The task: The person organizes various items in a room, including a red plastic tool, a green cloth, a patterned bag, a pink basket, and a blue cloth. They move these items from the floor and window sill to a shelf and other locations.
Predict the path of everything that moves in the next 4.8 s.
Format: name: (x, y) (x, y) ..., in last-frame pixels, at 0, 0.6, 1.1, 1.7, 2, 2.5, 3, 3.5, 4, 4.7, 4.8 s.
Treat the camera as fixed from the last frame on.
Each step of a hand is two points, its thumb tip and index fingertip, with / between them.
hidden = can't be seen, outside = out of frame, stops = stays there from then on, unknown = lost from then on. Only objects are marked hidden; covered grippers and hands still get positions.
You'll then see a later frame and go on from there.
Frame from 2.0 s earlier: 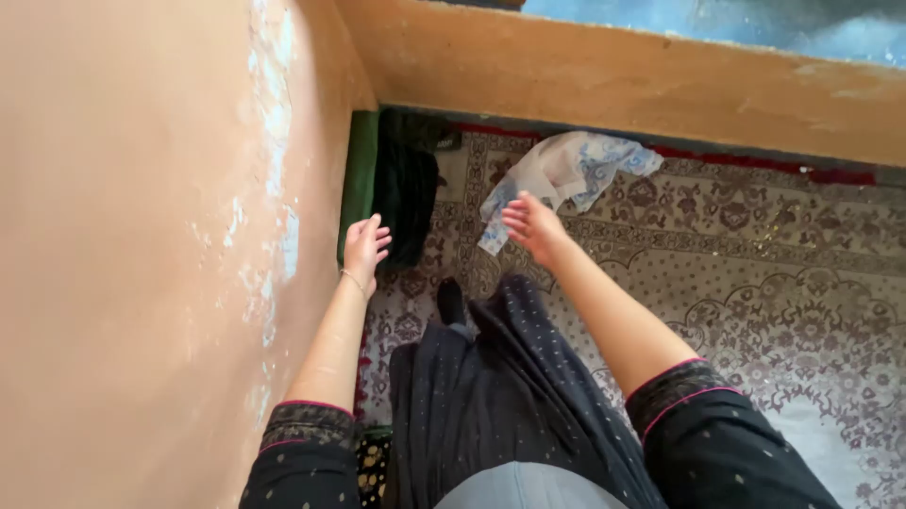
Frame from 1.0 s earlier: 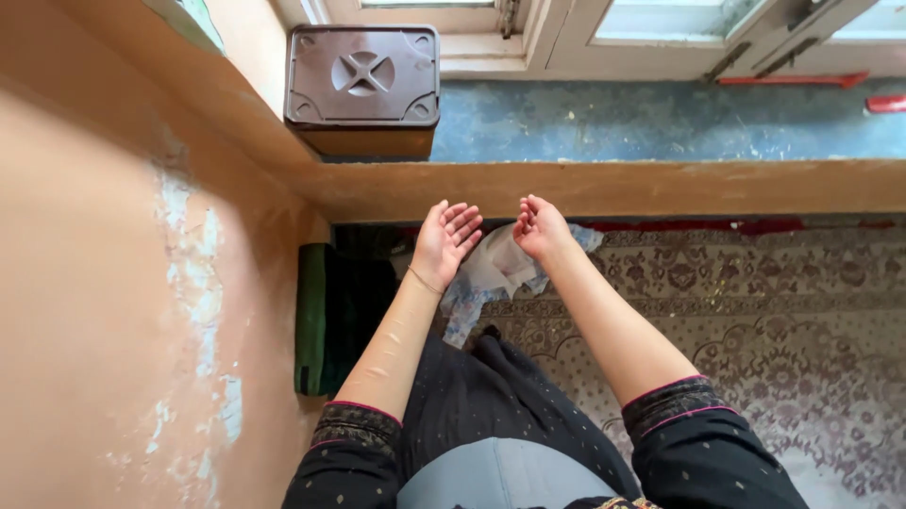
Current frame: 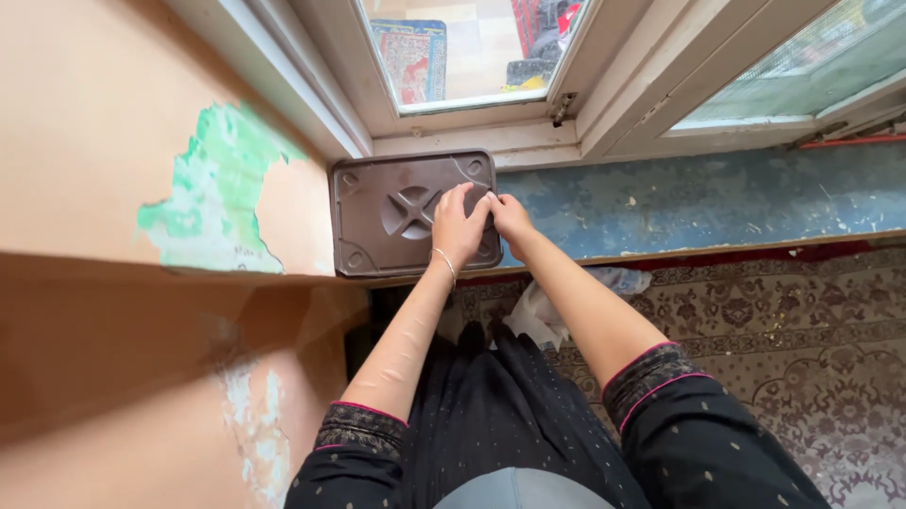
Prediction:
red plastic back scratcher: (856, 140) (856, 140) (856, 140) (856, 140) (856, 140) (856, 140) (875, 154) outside outside outside outside
left hand: (490, 201)/(473, 186) (590, 220)/(577, 181) (830, 298)/(813, 254) outside outside outside outside outside outside outside outside
right hand: (483, 191)/(485, 199) (642, 200)/(674, 172) (894, 270)/outside outside outside outside outside outside outside outside outside

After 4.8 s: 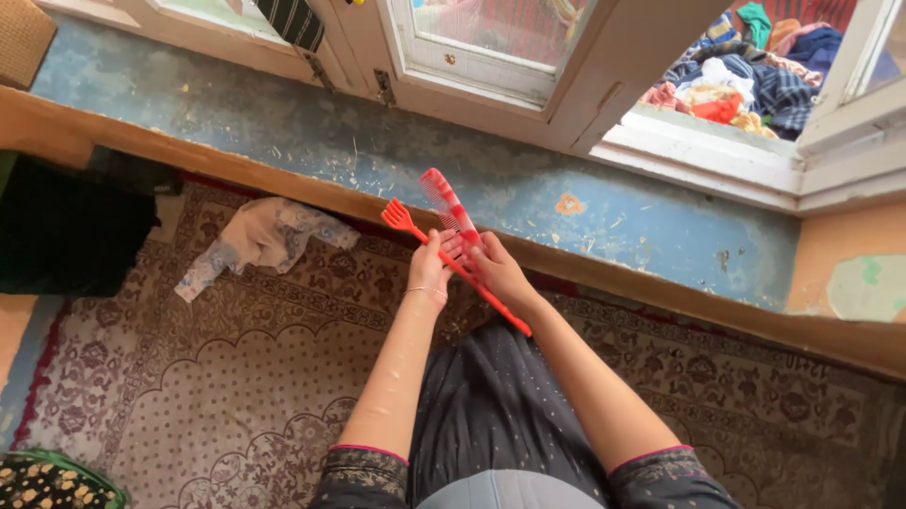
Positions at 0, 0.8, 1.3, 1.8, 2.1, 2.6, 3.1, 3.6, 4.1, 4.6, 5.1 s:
red plastic back scratcher: (456, 267) (507, 330) (724, 283) (773, 221) (678, 220) stops
red and white comb: (454, 215) (478, 277) (616, 254) (669, 227) (703, 234) stops
green striped ties with ID lanyard: (293, 23) (293, 23) (293, 23) (293, 23) (293, 23) (293, 23) (293, 23) outside outside outside outside
left hand: (431, 227)/(454, 230) (456, 261)/(480, 270) (579, 238)/(607, 255) (639, 244)/(635, 253) (634, 229)/(639, 237) (516, 176)/(501, 176) outside outside outside outside outside
right hand: (471, 247)/(464, 246) (514, 346)/(515, 337) (690, 287)/(681, 275) (735, 252)/(724, 220) (671, 233)/(662, 209) (527, 208)/(506, 180) (247, 6)/outside outside outside outside outside

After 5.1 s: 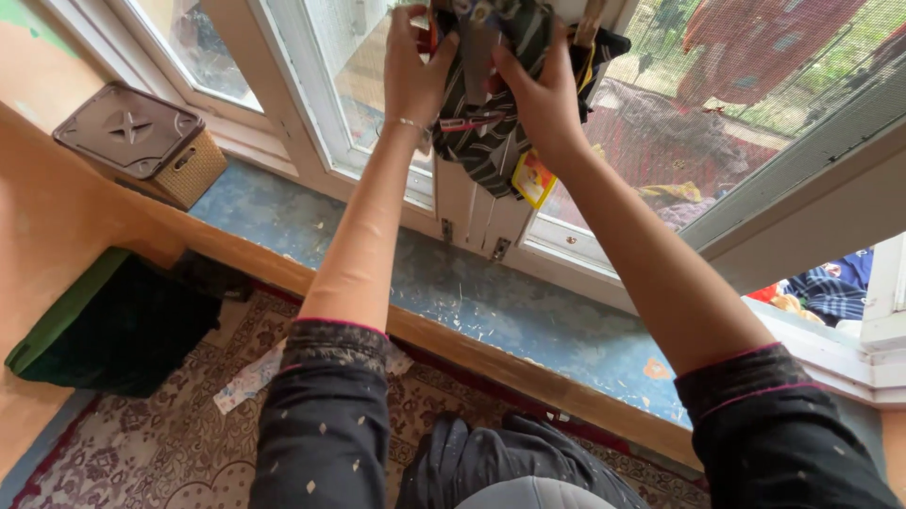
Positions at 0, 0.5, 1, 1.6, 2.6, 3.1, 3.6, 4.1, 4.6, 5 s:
green striped ties with ID lanyard: (484, 92) (444, 83) (451, 90) (451, 90) (451, 90) (466, 139) (451, 183) (464, 193) stops
yellow lanyard with badge: (538, 173) (538, 173) (546, 121) (561, 141) (555, 151) (550, 166) stops
left hand: (452, 38)/(429, 11) (399, 71)/(400, 99) (523, 103)/(508, 59) (554, 103)/(553, 98) (487, 224)/(455, 204) (480, 205)/(470, 195) (457, 249)/(444, 240) (437, 312)/(431, 308) (375, 474)/(375, 474) outside
right hand: (499, 55)/(520, 18) (472, 25)/(491, 10) (559, 103)/(581, 88) (583, 118)/(570, 124) (524, 206)/(560, 181) (482, 232)/(500, 192) (473, 257)/(476, 255) (465, 324)/(467, 322) (478, 403)/(474, 408) (397, 428)/(399, 430)

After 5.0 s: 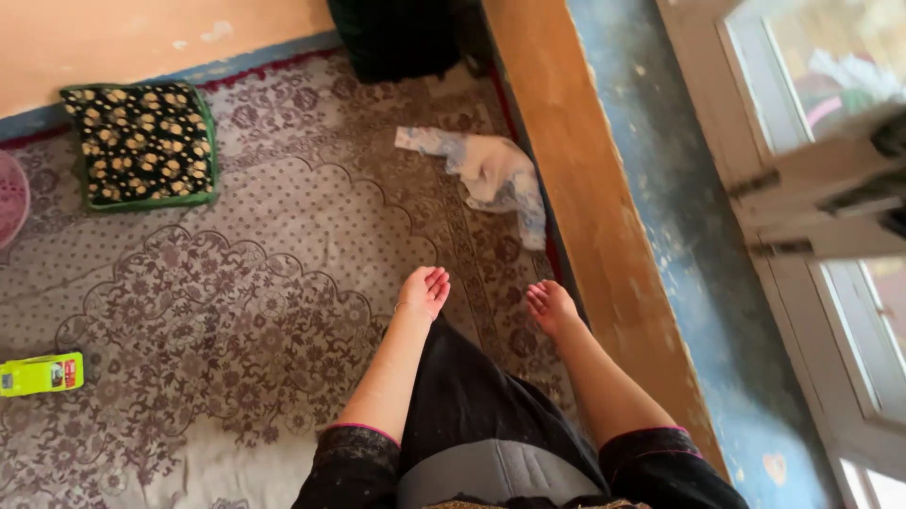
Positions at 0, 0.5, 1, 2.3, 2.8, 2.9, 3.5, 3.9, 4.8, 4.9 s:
dark green velvet cushion: (396, 35) (396, 35) (396, 35) (408, 35) (394, 18) (405, 27) (448, 15) (514, 43) (696, 18) (738, 1)
left hand: (433, 266)/(433, 267) (332, 130)/(341, 134) outside outside outside outside/(366, 0) outside outside outside outside
right hand: (544, 281)/(540, 284) (459, 134)/(452, 141) outside outside outside outside (494, 122)/(500, 127) (464, 17)/outside (765, 53)/(810, 11) (842, 9)/outside

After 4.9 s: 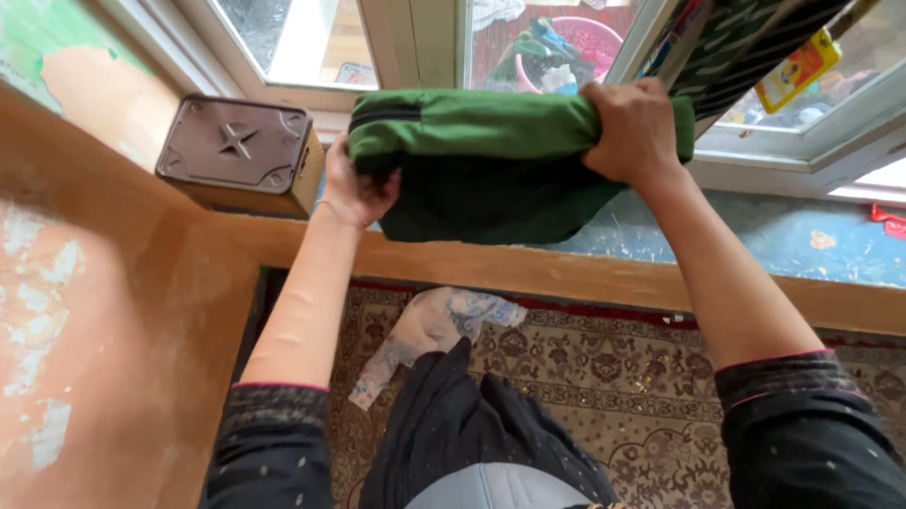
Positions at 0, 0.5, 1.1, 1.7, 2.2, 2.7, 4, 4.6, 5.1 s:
dark green velvet cushion: (503, 163) (511, 138) (501, 173) stops
left hand: (347, 129)/(384, 140) (439, 160)/(455, 175) (347, 367)/(357, 359) outside outside outside outside outside outside
right hand: (594, 134)/(585, 95) (525, 196)/(536, 124) (377, 332)/(373, 333) outside outside outside outside outside outside

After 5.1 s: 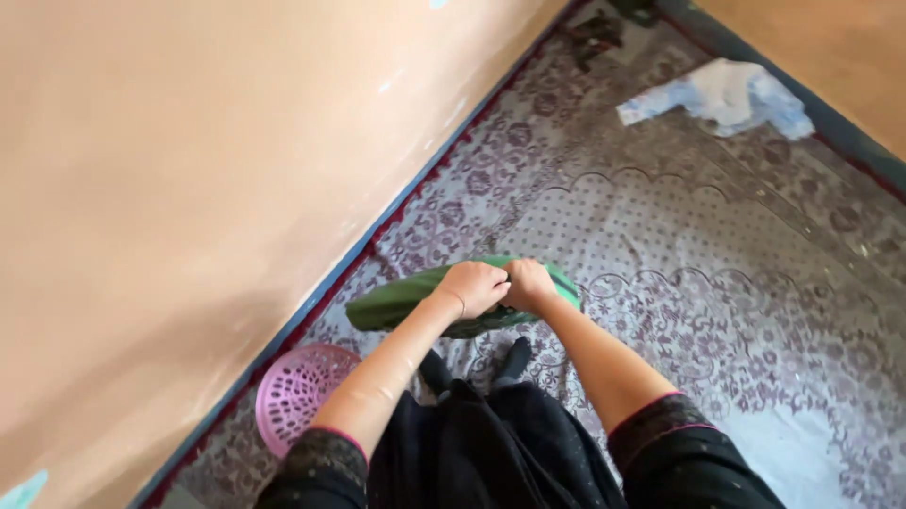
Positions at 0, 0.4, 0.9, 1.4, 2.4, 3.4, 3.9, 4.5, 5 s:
green floral patterned cushion: (464, 301) (593, 297) (816, 281) outside outside outside outside outside hidden
left hand: (505, 286)/(495, 290) (649, 279)/(633, 275) (854, 233)/(861, 205) outside outside outside outside outside outside
right hand: (499, 294)/(507, 287) (632, 288)/(636, 293) (905, 266)/outside outside outside outside outside outside outside

